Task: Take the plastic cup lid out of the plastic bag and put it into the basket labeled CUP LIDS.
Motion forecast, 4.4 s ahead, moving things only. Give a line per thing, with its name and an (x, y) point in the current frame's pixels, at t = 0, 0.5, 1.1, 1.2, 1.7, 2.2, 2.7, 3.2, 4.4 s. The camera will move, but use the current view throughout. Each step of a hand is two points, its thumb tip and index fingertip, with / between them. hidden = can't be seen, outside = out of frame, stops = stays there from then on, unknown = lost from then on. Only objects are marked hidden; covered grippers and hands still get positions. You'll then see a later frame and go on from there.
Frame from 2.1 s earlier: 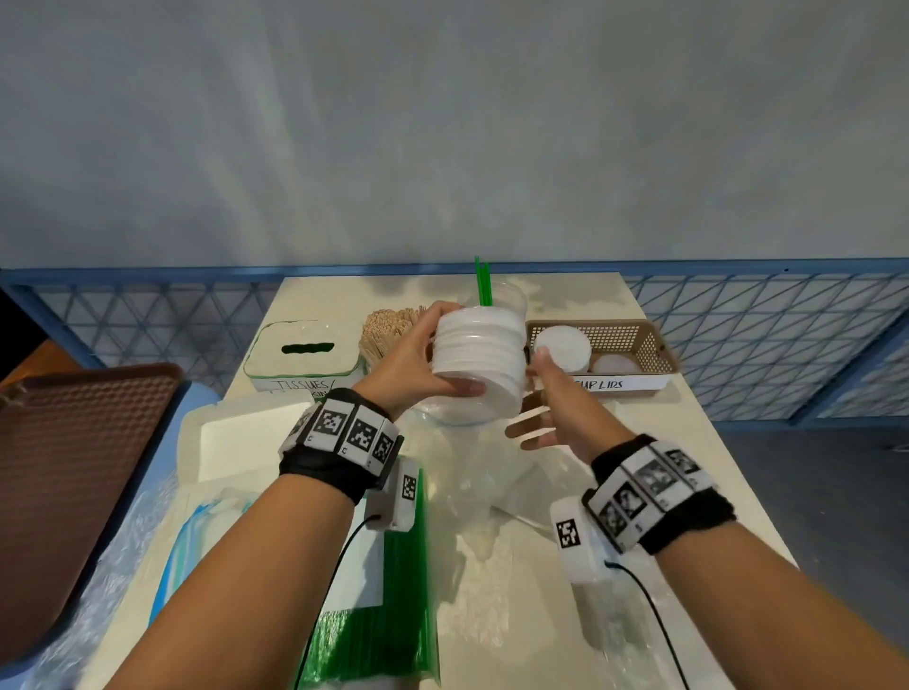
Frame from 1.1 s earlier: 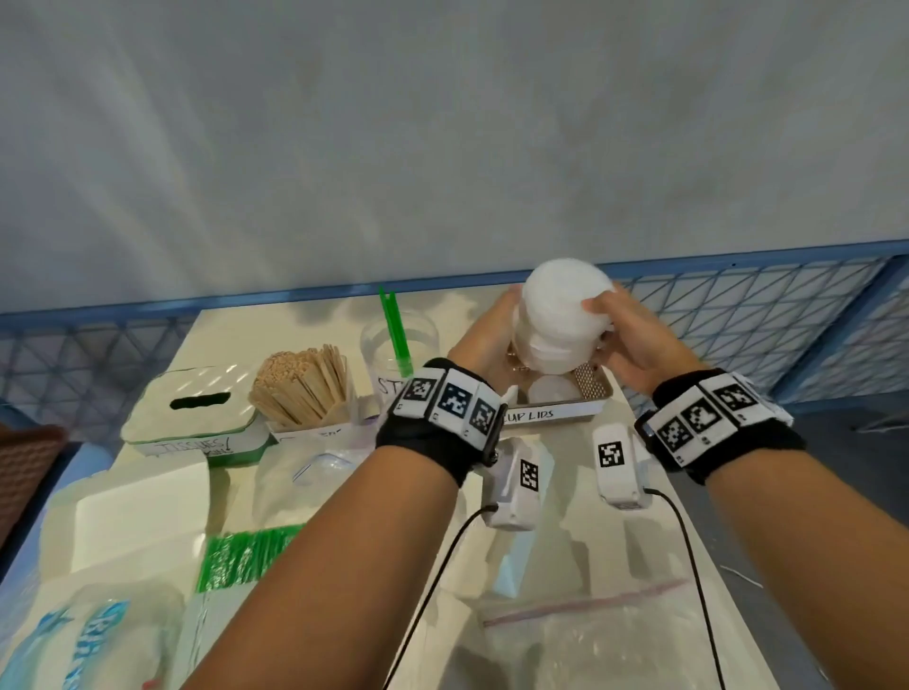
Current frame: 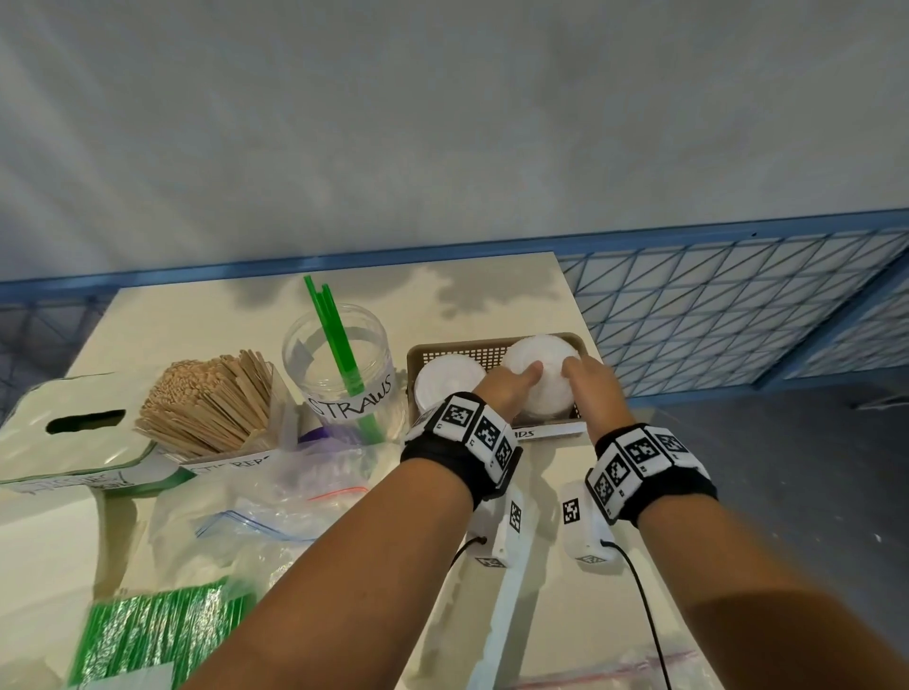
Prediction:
empty clear zip bag: (249, 526) (249, 526) (249, 526) (249, 526) (324, 518) (224, 501) (239, 499) (213, 529) (196, 509)
left hand: (550, 359)/(530, 381) (513, 378)/(510, 380) (513, 387)/(513, 373) (491, 382)/(493, 377) (290, 559)/(289, 548) outside (66, 613)/(84, 606) (121, 572)/(134, 489) outside/(13, 478)
right hand: (563, 361)/(554, 361) (553, 369)/(561, 342) (552, 367)/(563, 337) (521, 374)/(528, 340) (305, 607)/(338, 517) (295, 570)/(297, 536) (326, 487)/(322, 492) (109, 551)/(80, 540) (212, 578)/(222, 544)

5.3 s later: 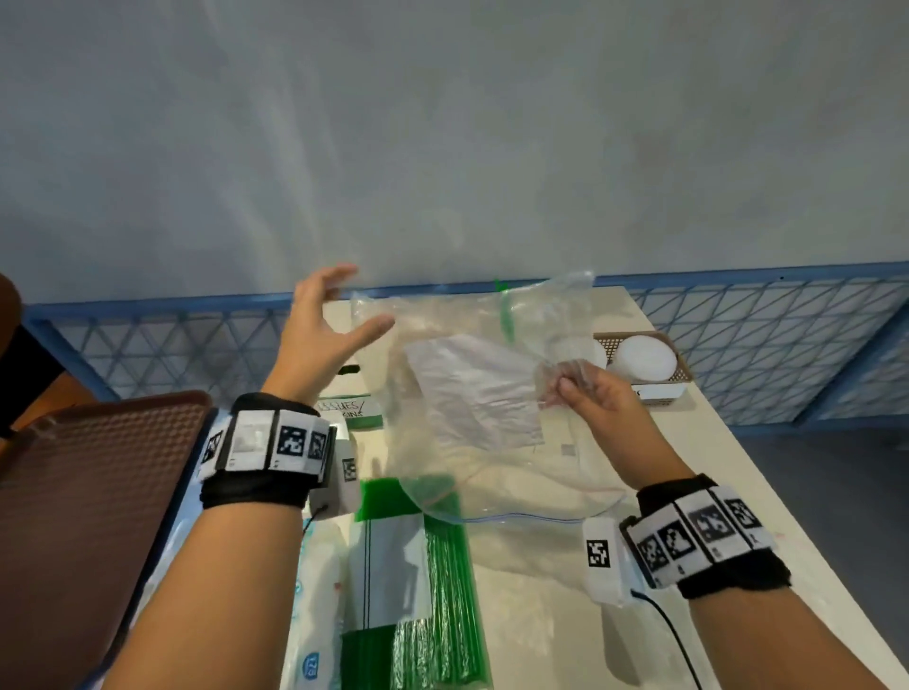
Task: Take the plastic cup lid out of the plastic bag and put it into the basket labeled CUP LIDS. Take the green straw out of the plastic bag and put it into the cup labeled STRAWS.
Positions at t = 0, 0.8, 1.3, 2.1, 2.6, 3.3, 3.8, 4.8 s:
empty clear zip bag: (486, 398) (728, 421) (814, 616) (738, 651) (702, 634) (714, 599) stops
zip bag of green straws: (412, 583) (412, 583) (412, 583) (412, 583) (412, 583) (412, 583) (422, 579) (402, 524)
left hand: (398, 321)/(371, 281) (549, 412)/(556, 457) (697, 625)/(732, 636) (687, 651)/(659, 583) (660, 641)/(632, 586) (512, 579)/(492, 552) (405, 562)/(362, 561) (424, 468)/(414, 452)
right hand: (555, 382)/(546, 384) (852, 413)/(862, 477) (886, 582)/(878, 586) (702, 648)/(694, 573) (705, 648)/(699, 583) (646, 605)/(638, 596) (442, 593)/(465, 548) (425, 458)/(427, 459)

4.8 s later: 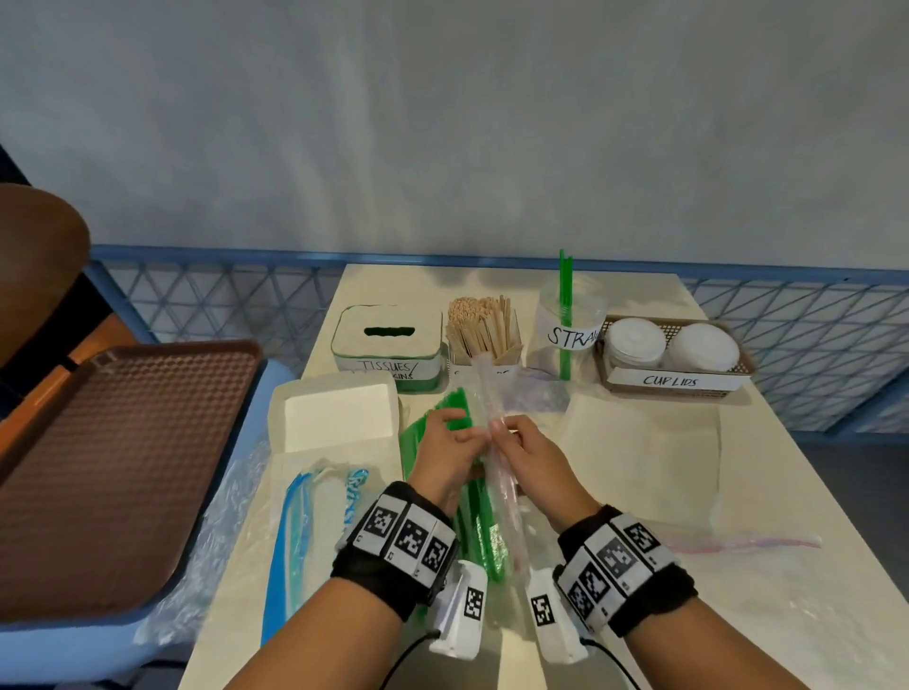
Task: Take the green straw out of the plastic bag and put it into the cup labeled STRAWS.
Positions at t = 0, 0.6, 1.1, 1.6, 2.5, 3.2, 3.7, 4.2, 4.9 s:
zip bag of green straws: (469, 484) (491, 487) (496, 492) (489, 472) (477, 476) (484, 457) (488, 461) (473, 465) (479, 390)
bunch of green straws: hidden hidden hidden hidden hidden hidden (525, 433) (561, 415) (689, 219)
left hand: (489, 433)/(478, 416) (515, 424)/(522, 421) (513, 427)/(508, 421) (437, 411)/(440, 410) (505, 407)/(495, 391) (476, 408)/(456, 398) (480, 373)/(479, 364) (432, 358)/(436, 374) (403, 329)/(408, 347)
right hand: (492, 423)/(490, 425) (510, 422)/(514, 432) (512, 417)/(523, 428) (588, 409)/(578, 417) (482, 458)/(478, 424) (493, 417)/(490, 388) (492, 412)/(490, 372) (525, 380)/(528, 377) (677, 186)/(695, 184)

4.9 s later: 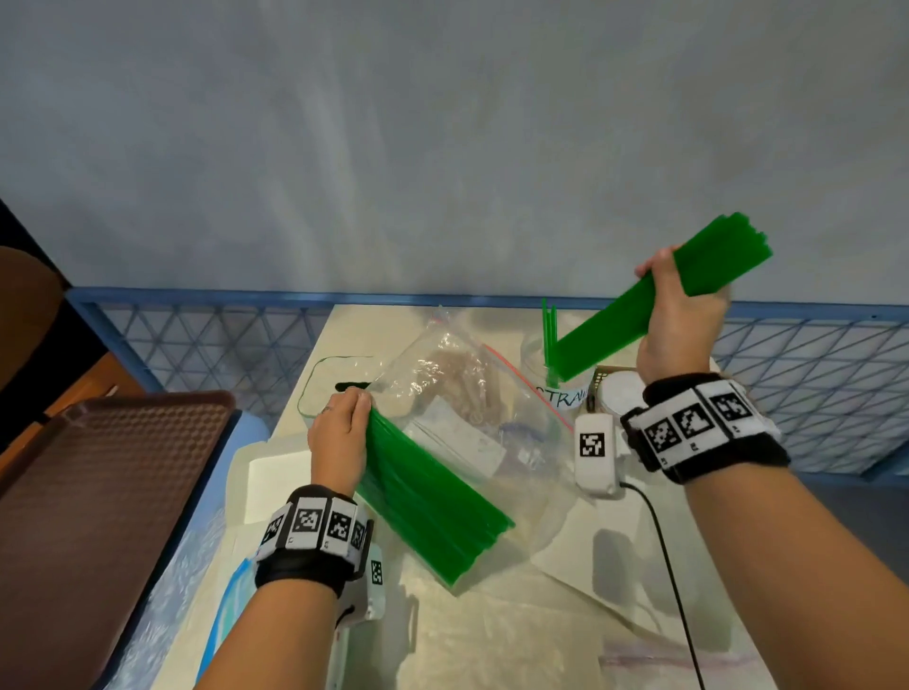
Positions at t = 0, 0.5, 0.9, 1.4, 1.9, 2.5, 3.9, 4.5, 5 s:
zip bag of green straws: (447, 462) (449, 448) (447, 450) (434, 485) (426, 510) (435, 509) (432, 449) (440, 462) (471, 449)
bunch of green straws: (660, 299) (592, 306) (558, 352) stops
left hand: (363, 396)/(368, 416) (379, 376)/(384, 396) (384, 374)/(392, 395) (391, 379)/(393, 406) (403, 392)/(410, 408) (425, 407)/(421, 418) (414, 435)/(406, 423) (427, 440)/(413, 428) (463, 485)/(452, 465)
right hand: (656, 248)/(677, 247) (573, 277)/(590, 268) (573, 300)/(600, 286) (486, 424)/(496, 409) (475, 455)/(470, 468) (442, 475)/(446, 442) (444, 457)/(457, 402) (428, 483)/(439, 459) (432, 476)/(461, 450)

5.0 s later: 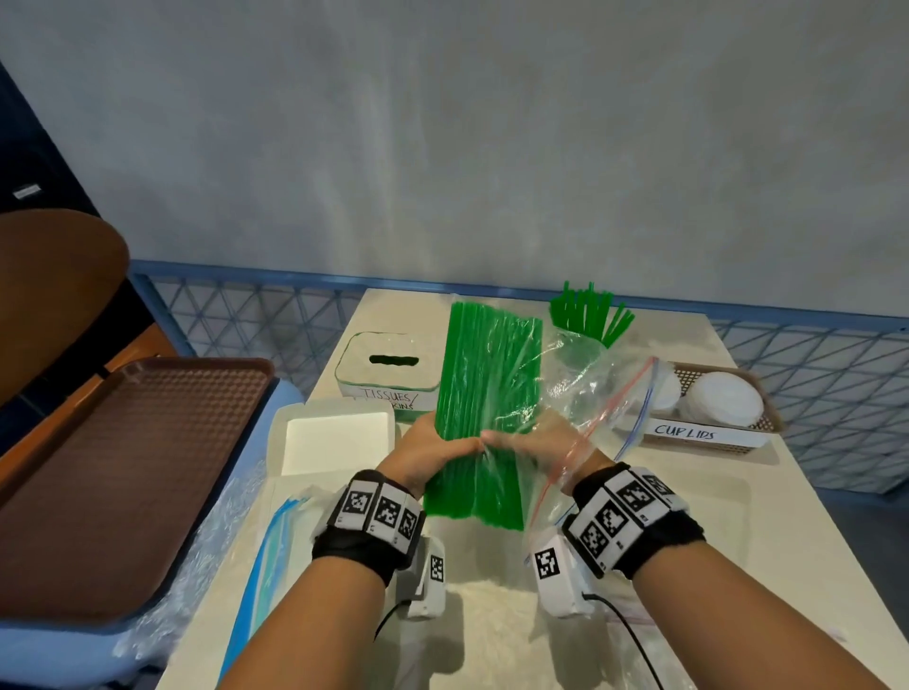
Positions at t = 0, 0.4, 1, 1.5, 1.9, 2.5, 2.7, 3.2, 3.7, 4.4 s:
zip bag of green straws: (497, 413) (496, 410) (491, 404) (487, 394) (469, 391) (442, 368) (440, 358) (445, 343) (456, 334) (456, 333)
bunch of green straws: hidden (510, 417) (503, 410) (505, 397) (505, 394) (569, 376) (603, 340) (657, 225) (606, 275) (604, 298)
left hand: (488, 444)/(479, 428) (481, 441)/(470, 425) (470, 430)/(452, 408) (466, 420)/(448, 397) (457, 422)/(442, 403) (454, 391)/(446, 396) (456, 377)/(449, 384) (471, 350)/(459, 349) (481, 351)/(472, 340) (483, 349)/(473, 337)
right hand: (463, 430)/(486, 417) (480, 437)/(496, 446) (463, 452)/(481, 455) (479, 446)/(501, 420) (490, 442)/(509, 415) (542, 412)/(545, 398) (560, 377)/(567, 369) (590, 265)/(609, 258) (567, 294)/(596, 289) (585, 296)/(607, 282)

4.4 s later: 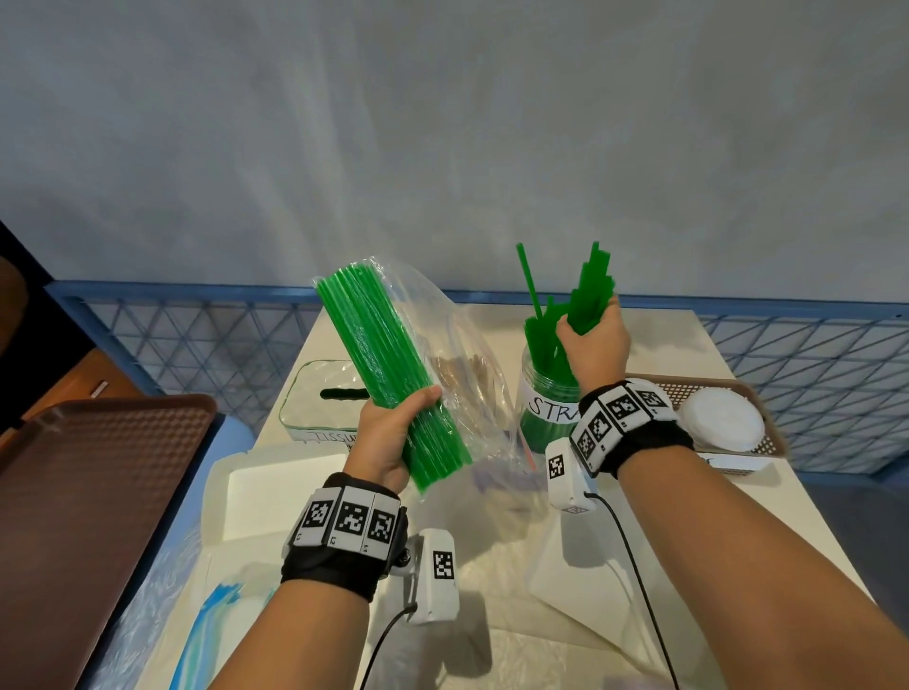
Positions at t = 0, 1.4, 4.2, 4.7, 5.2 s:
zip bag of green straws: (409, 374) (373, 420) (516, 414) (527, 417) (532, 416)
bunch of green straws: (582, 320) (568, 373) hidden hidden hidden
left hand: (442, 393)/(430, 378) (363, 458)/(341, 431) (395, 440)/(392, 449) (414, 446)/(411, 458) (419, 452)/(424, 466)
right hand: (561, 316)/(585, 298) (488, 427)/(485, 417) unknown

